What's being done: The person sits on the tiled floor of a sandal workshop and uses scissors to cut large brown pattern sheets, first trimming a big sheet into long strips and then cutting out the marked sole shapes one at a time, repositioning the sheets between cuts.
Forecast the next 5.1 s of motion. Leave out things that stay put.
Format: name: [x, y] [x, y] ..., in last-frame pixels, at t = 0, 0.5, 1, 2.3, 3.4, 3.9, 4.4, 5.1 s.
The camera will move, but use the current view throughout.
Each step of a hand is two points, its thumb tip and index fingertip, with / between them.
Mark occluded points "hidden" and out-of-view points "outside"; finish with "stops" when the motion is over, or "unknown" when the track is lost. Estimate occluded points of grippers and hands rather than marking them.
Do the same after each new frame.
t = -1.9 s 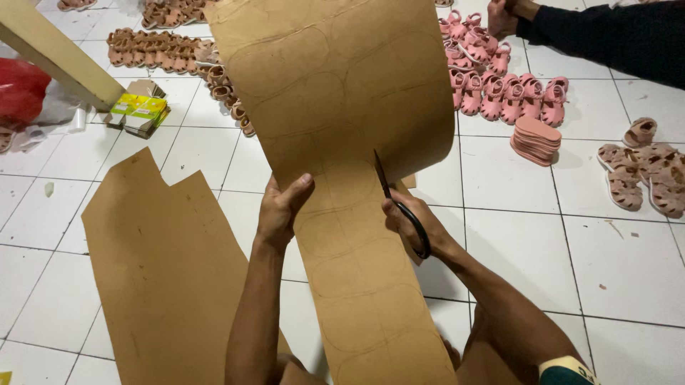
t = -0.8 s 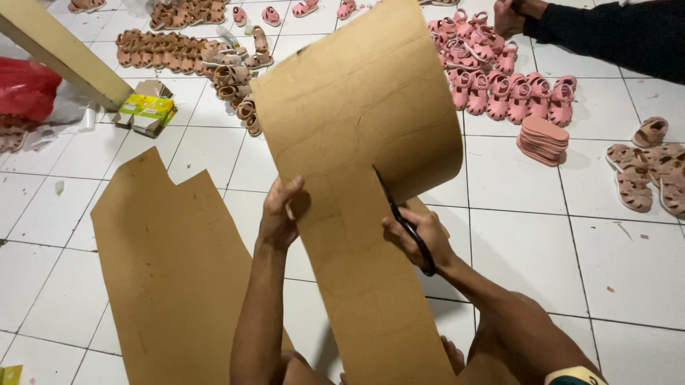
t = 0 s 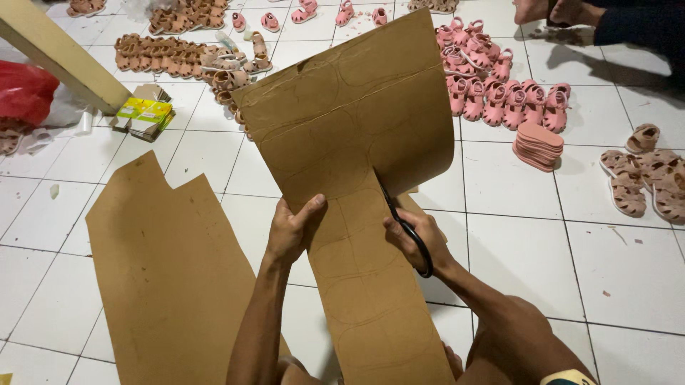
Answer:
black scissors: [398, 219] [407, 219] [403, 223] [411, 215] [417, 205] [471, 191] [441, 296] [406, 288]
brown pattern sheet with traced sole outlines: [351, 214] [359, 223] [363, 243] [375, 261] [377, 275] [340, 291] [279, 312] [246, 378]
left hand: [323, 197]/[321, 198] [327, 200]/[323, 194] [328, 201]/[322, 210] [346, 211]/[341, 217] [356, 218]/[355, 220] [286, 209]/[285, 202] [209, 239]/[209, 230] [138, 319]/[155, 296]
right hand: [385, 218]/[395, 238] [390, 220]/[399, 241] [389, 222]/[398, 242] [398, 212]/[406, 232] [405, 202]/[406, 216] [457, 197]/[453, 191] [425, 287]/[434, 292] [397, 301]/[403, 295]

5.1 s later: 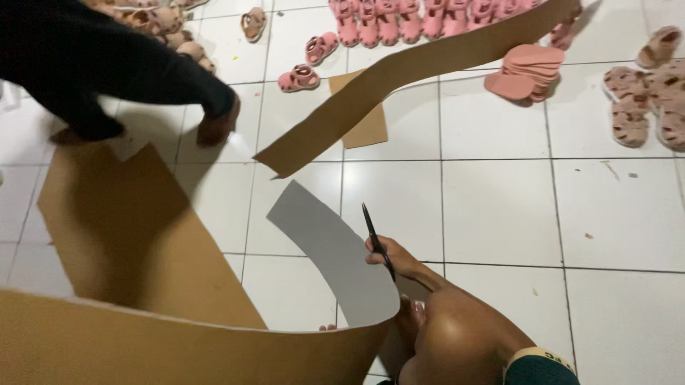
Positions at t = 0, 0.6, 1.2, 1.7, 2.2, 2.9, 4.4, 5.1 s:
black scissors: [377, 244] outside [494, 275] [479, 242] [390, 217] [362, 279] [357, 265] [358, 255]
brown pattern sheet with traced sole outlines: [214, 351] [371, 236] [483, 235] [451, 233] [447, 231] [461, 232] [452, 231] [448, 230]
left hand: [80, 313]/[96, 287] [164, 198]/[169, 194] [312, 233]/[310, 232] [298, 237]/[299, 236] [319, 236]/[322, 236] [344, 229]/[352, 227] [339, 235]/[345, 232] [337, 236]/[342, 232]
right hand: [367, 259]/[373, 252] outside [482, 264]/[487, 269] [464, 242]/[477, 234] [385, 230]/[395, 213] [355, 274]/[353, 284] [351, 257]/[348, 270] [351, 247]/[350, 264]

